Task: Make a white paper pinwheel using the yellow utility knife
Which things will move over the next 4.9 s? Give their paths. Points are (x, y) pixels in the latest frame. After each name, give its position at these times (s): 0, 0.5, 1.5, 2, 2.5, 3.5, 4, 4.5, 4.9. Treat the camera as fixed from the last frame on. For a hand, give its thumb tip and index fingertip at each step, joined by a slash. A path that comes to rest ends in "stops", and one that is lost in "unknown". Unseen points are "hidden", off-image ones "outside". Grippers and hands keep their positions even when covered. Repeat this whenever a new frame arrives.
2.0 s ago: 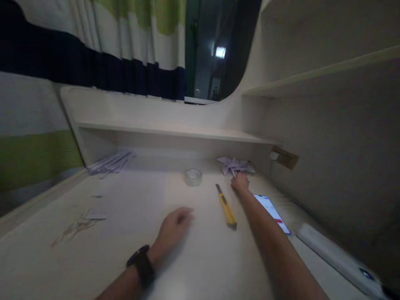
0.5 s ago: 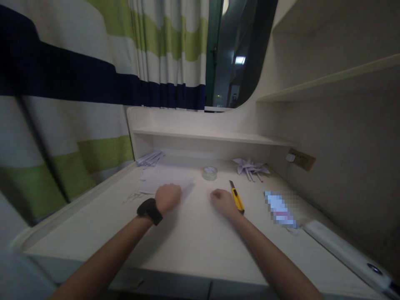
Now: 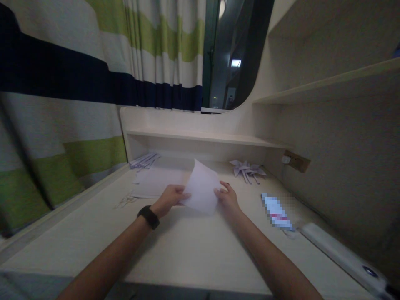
white paper sheet: (202, 189) (206, 197) (207, 192) (208, 209) (208, 210) (207, 209) (197, 203) (198, 204) (201, 202)
left hand: (194, 195)/(194, 195) (191, 205)/(187, 207) (197, 184)/(203, 187) (185, 188)/(183, 193) (185, 188)/(185, 190) (184, 187)/(184, 184) (192, 188)/(190, 193) stops
right hand: (215, 190)/(220, 182) (219, 188)/(226, 179) (218, 184)/(219, 180) (214, 195)/(214, 199) (214, 196)/(212, 197) (215, 198)/(210, 190) (212, 201)/(203, 193) (208, 200)/(205, 194) (215, 201)/(208, 193)

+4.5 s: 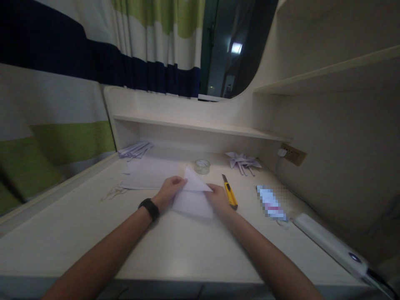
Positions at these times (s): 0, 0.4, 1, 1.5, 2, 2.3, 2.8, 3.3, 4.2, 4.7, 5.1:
white paper sheet: (194, 195) (196, 194) (199, 190) (196, 198) (196, 200) (198, 213) (199, 210) (201, 210) (201, 179) (204, 172) (204, 172)
left hand: (189, 180)/(187, 185) (188, 180)/(185, 185) (189, 180)/(185, 183) (187, 176)/(188, 178) (187, 179)/(185, 181) (198, 188)/(195, 183) (197, 187)/(200, 182) (200, 191)/(205, 184) (195, 167)/(200, 162) (206, 155)/(208, 150) (208, 151)/(214, 147)
right hand: (204, 192)/(201, 185) (212, 192)/(204, 185) (214, 189)/(206, 185) (206, 190)/(201, 189) (204, 191)/(201, 178) (196, 197)/(195, 189) (202, 186)/(203, 183) (206, 182)/(206, 184) (207, 155)/(209, 155) (210, 148)/(210, 151) (214, 145)/(214, 147)

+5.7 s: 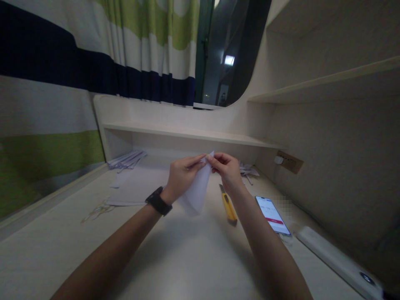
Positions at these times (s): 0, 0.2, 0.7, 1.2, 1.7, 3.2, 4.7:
white paper sheet: (196, 190) (197, 188) (197, 189) (198, 189) (198, 189) (195, 198) (194, 195)
right hand: (209, 157)/(209, 158) (210, 158)/(210, 158) (212, 156)/(211, 156) (212, 156)/(213, 157) (212, 154)/(213, 157) (215, 155)/(215, 160) (203, 161)/(206, 166)

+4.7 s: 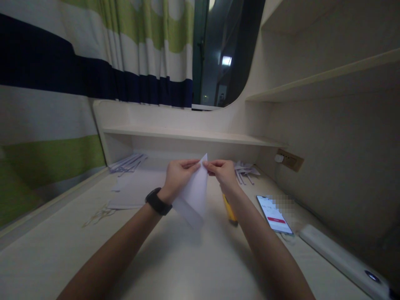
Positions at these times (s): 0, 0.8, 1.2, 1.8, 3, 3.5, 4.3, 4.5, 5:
white paper sheet: (194, 197) (196, 191) (196, 191) (197, 191) (186, 202) (187, 222) (184, 220) (182, 220) (177, 216)
left hand: (202, 164)/(202, 161) (200, 161)/(199, 158) (199, 161)/(198, 158) (199, 160)/(196, 163) (192, 153)/(192, 159) (189, 176)/(187, 181) (182, 192)/(181, 197) (182, 191)/(181, 195) (176, 188)/(173, 192)
right hand: (202, 162)/(205, 167) (202, 164)/(202, 168) (202, 165)/(203, 168) (200, 167)/(202, 173) (194, 184)/(195, 190) (192, 198)/(196, 207) (192, 206)/(192, 210) (192, 208)/(192, 212) (192, 211)/(195, 216)

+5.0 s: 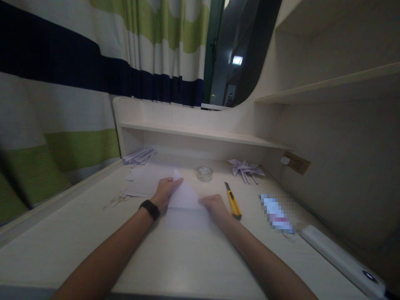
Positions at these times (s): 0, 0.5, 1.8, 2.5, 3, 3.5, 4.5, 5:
white paper sheet: (186, 206) (181, 202) (212, 238) (212, 235) (220, 227) (215, 232) (199, 223) (202, 222)
left hand: (185, 181)/(182, 184) (179, 176)/(175, 180) (198, 220)/(199, 225) (198, 216)/(194, 221) (182, 197)/(181, 201) (200, 212)/(200, 215) (187, 202)/(182, 206) (190, 201)/(184, 206)
right hand: (199, 202)/(201, 208) (206, 204)/(207, 209) (207, 223)/(206, 223) (209, 217)/(208, 218) (216, 209)/(215, 210) (209, 213)/(208, 215) (243, 187)/(241, 186) (248, 188)/(250, 187)

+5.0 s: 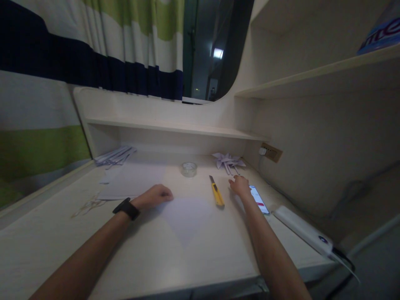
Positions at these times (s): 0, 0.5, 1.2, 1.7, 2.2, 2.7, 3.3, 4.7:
white paper sheet: (187, 217) (192, 219) (205, 217) (193, 230) (181, 215) (184, 179) (184, 186) (191, 197)
left hand: (174, 198)/(168, 204) (178, 200)/(173, 207) (163, 206)/(161, 211) (188, 210)/(181, 216) (177, 200)/(174, 205) (176, 180)/(178, 181) (175, 178)/(177, 178) (172, 183)/(175, 178)
right hand: (231, 179)/(232, 178) (193, 200)/(194, 202) (208, 199)/(209, 201) (193, 207)/(193, 209) (204, 190)/(202, 192) (195, 182)/(195, 180) (194, 186)/(194, 184) (197, 190)/(193, 182)

